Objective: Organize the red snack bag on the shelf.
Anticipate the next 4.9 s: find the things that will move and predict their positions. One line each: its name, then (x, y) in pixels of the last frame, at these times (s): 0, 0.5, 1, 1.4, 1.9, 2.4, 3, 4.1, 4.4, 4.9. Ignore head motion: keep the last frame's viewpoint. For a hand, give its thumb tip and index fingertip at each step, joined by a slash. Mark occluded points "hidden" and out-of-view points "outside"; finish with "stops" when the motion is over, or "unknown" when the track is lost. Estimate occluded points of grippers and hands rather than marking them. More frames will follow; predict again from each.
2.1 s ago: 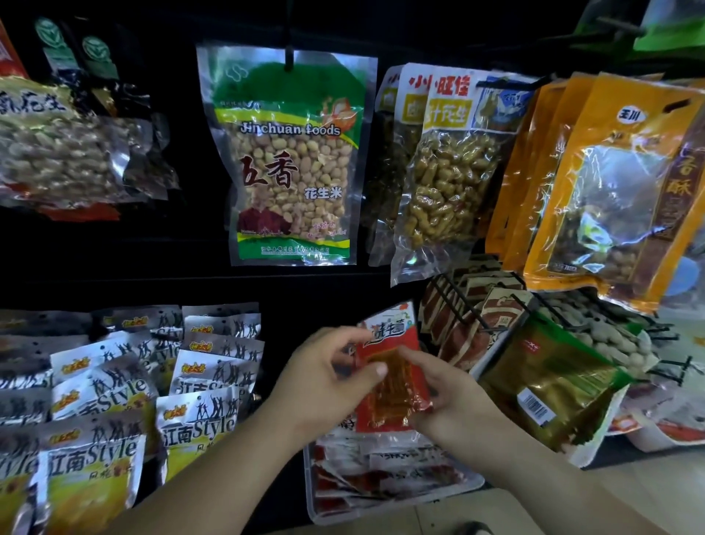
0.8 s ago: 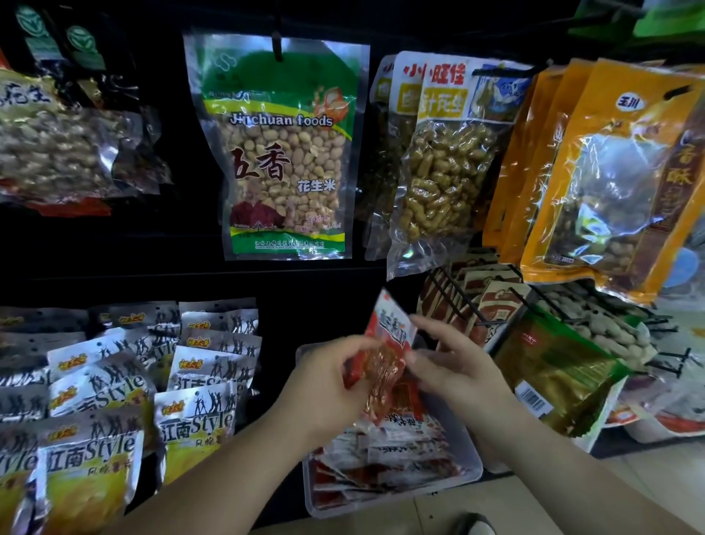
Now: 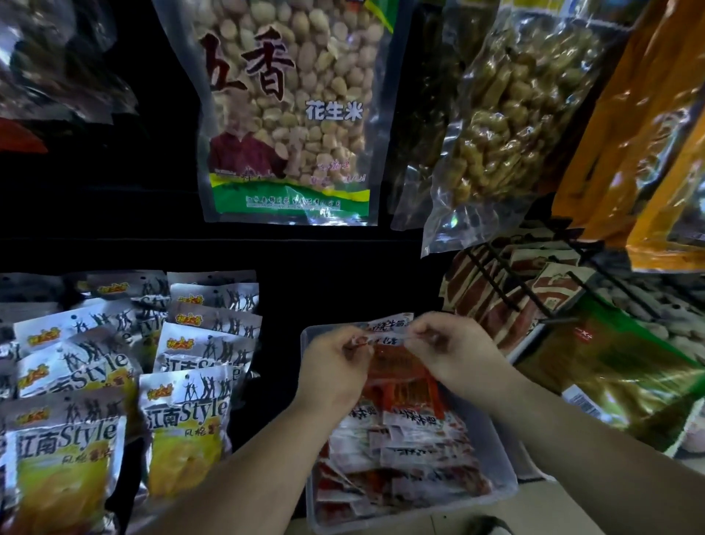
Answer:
red snack packet: (394, 362) (398, 388) (400, 391) (400, 391) (400, 391) hidden hidden hidden hidden hidden
red snack packet: hidden (386, 334) (381, 343) (386, 340) (385, 342) (407, 406) (431, 412) (423, 414) (429, 368) (412, 347)
left hand: (366, 344)/(374, 343) (365, 382)/(373, 358) (345, 365)/(352, 341) (349, 362)/(352, 338) (365, 353)/(359, 325) (381, 383)/(364, 361) (412, 417)/(415, 351) (399, 386)/(397, 328) (419, 433)/(423, 352) (440, 395)/(438, 336)
right hand: (412, 340)/(407, 347) (410, 368)/(395, 350) (391, 349)/(390, 336) (413, 324)/(392, 317) (425, 319)/(402, 319) (442, 364)/(446, 341) (439, 400)/(437, 347) (437, 405)/(437, 330) (442, 421)/(443, 335) (423, 439)/(430, 318)

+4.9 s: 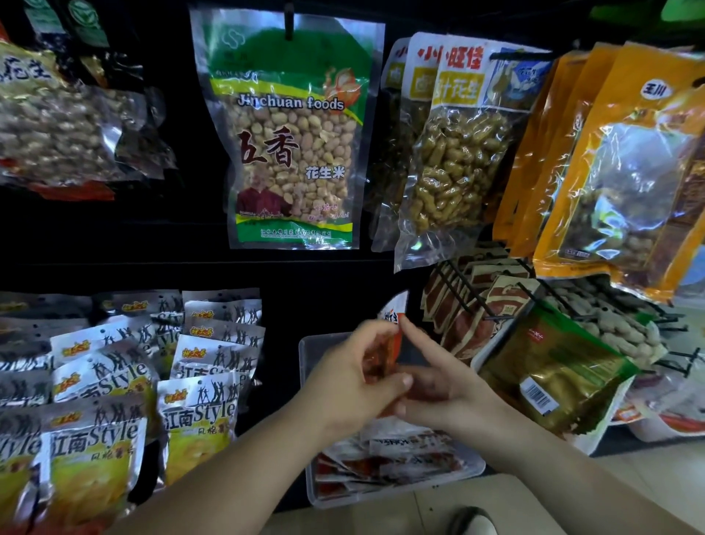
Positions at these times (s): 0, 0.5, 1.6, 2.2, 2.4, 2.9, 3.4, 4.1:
red snack packet: (388, 342) (384, 375) (385, 388) hidden hidden hidden hidden hidden
red snack packet: hidden hidden (365, 344) (380, 364) (393, 410) (390, 367) (396, 355) (401, 382)
left hand: (408, 375)/(406, 331) (357, 379)/(358, 337) (340, 356)/(338, 328) (375, 365)/(357, 350) (384, 388)/(385, 349) (380, 353)/(376, 306) (382, 356)/(382, 316) (385, 358)/(386, 315)
right hand: (395, 408)/(400, 318) (396, 335)/(396, 342) (391, 349)/(388, 347) (390, 330)/(389, 331) (420, 334)/(416, 323) (404, 366)/(400, 324) (397, 399)/(411, 310) (421, 349)/(424, 304)

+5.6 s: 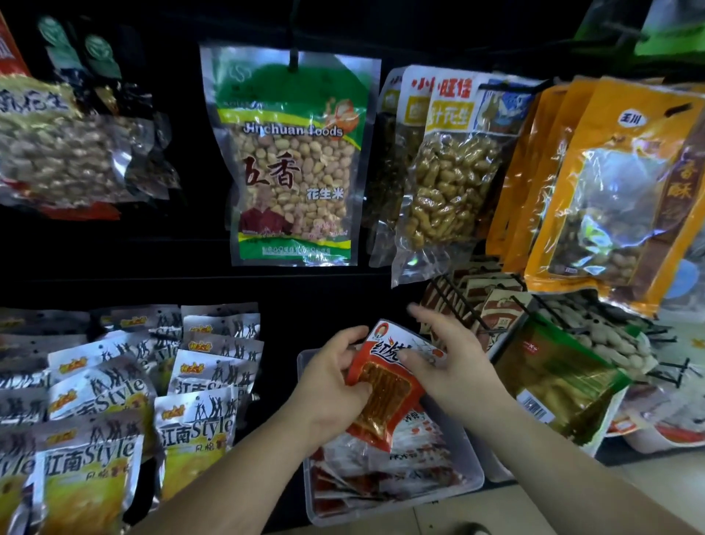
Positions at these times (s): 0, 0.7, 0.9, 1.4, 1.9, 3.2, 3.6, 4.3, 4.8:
red snack packet: hidden (368, 353) (363, 356) (372, 348) (374, 408) (410, 379) (379, 402) (388, 366) (374, 368)
left hand: (367, 387)/(365, 331) (342, 372)/(331, 338) (334, 371)/(324, 337) (334, 368)/(338, 354) (367, 398)/(370, 336) (399, 396)/(393, 375) (368, 368)/(365, 326) (394, 373)/(388, 339) (359, 374)/(361, 362)
right hand: (400, 352)/(401, 313) (391, 376)/(384, 385) (370, 356)/(364, 326) (384, 336)/(377, 326) (400, 367)/(396, 344) (418, 358)/(417, 324) (392, 393)/(402, 321) (396, 406)/(399, 325) (385, 351)/(381, 330)

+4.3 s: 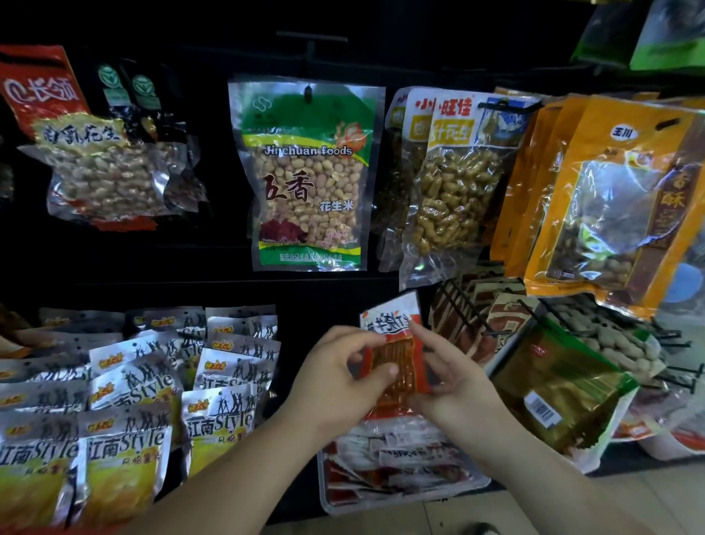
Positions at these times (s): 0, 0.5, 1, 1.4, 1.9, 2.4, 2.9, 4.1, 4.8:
red snack packet: (392, 362) (381, 365) (389, 391) (397, 390) (402, 393) (401, 390) hidden hidden hidden
stack of red snack packets: hidden hidden (352, 433) (352, 411) (353, 412) (354, 407) (356, 417) (353, 384) (356, 390)
stack of red snack packets: hidden hidden (405, 440) (405, 440) (404, 425) (407, 418) (408, 415) (402, 383) (410, 390)
left hand: (400, 370)/(394, 339) (369, 372)/(370, 361) (348, 391)/(355, 372) (348, 409)/(353, 388) (360, 462)/(368, 411) (351, 410)/(358, 415) (351, 389)/(353, 390) (350, 491)/(360, 458) (347, 385)/(351, 378)
right hand: (402, 401)/(405, 326) (393, 351)/(389, 331) (399, 407)/(393, 413) (371, 417)/(367, 413) (400, 469)/(383, 406) (408, 418)/(395, 409) (416, 393)/(399, 387) (413, 490)/(397, 456) (415, 397)/(394, 368)

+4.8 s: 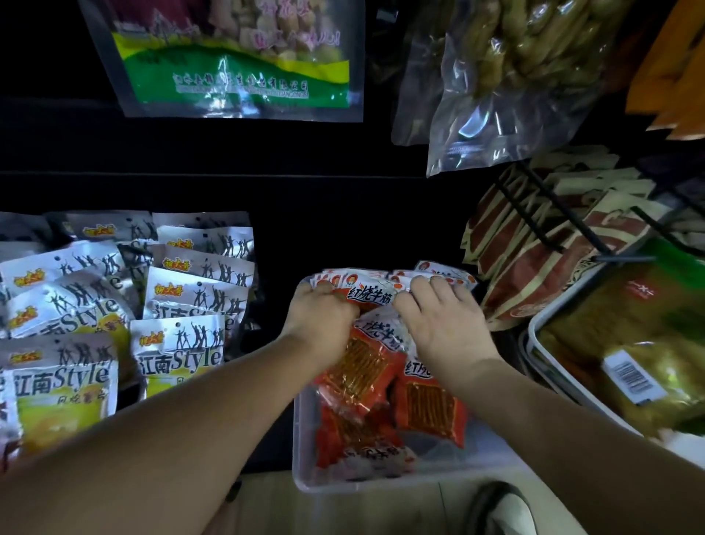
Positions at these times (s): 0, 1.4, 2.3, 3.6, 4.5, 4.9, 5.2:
stack of red snack packets: (355, 331) (352, 344) (353, 344) (363, 364) (360, 368) (358, 364) (352, 358)
stack of red snack packets: (430, 336) (430, 345) (430, 345) (435, 361) (433, 361) (436, 354) (429, 352)
left hand: (344, 323)/(350, 314) (364, 397)/(377, 382) (364, 431)/(385, 422) (348, 386)/(379, 346) (320, 355)/(361, 331) (343, 376)/(395, 337) (346, 385)/(375, 325)
right hand: (437, 345)/(410, 304) (431, 398)/(422, 386) (429, 449)/(393, 406) (448, 381)/(420, 339) (426, 368)/(408, 340) (455, 359)/(407, 294) (431, 357)/(408, 287)

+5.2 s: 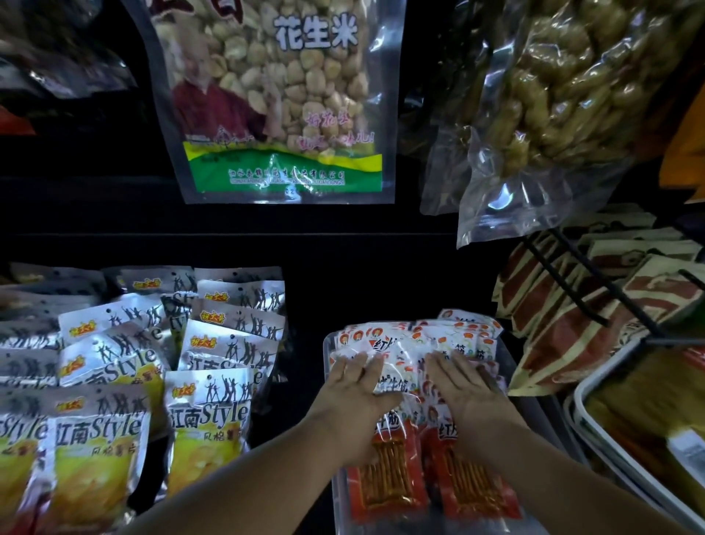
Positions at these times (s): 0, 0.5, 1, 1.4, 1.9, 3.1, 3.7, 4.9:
left hand: (373, 449)/(403, 383) (379, 438)/(404, 389) (385, 437)/(398, 385) (378, 441)/(398, 383) (376, 429)/(403, 387) (351, 408)/(360, 373) (349, 376)/(353, 335) (361, 371)/(372, 339)
right hand: (465, 421)/(438, 344) (432, 413)/(412, 327) (425, 403)/(434, 333) (432, 413)/(422, 344) (441, 433)/(416, 366) (399, 414)/(404, 368) (408, 356)/(408, 317) (405, 378)/(392, 332)

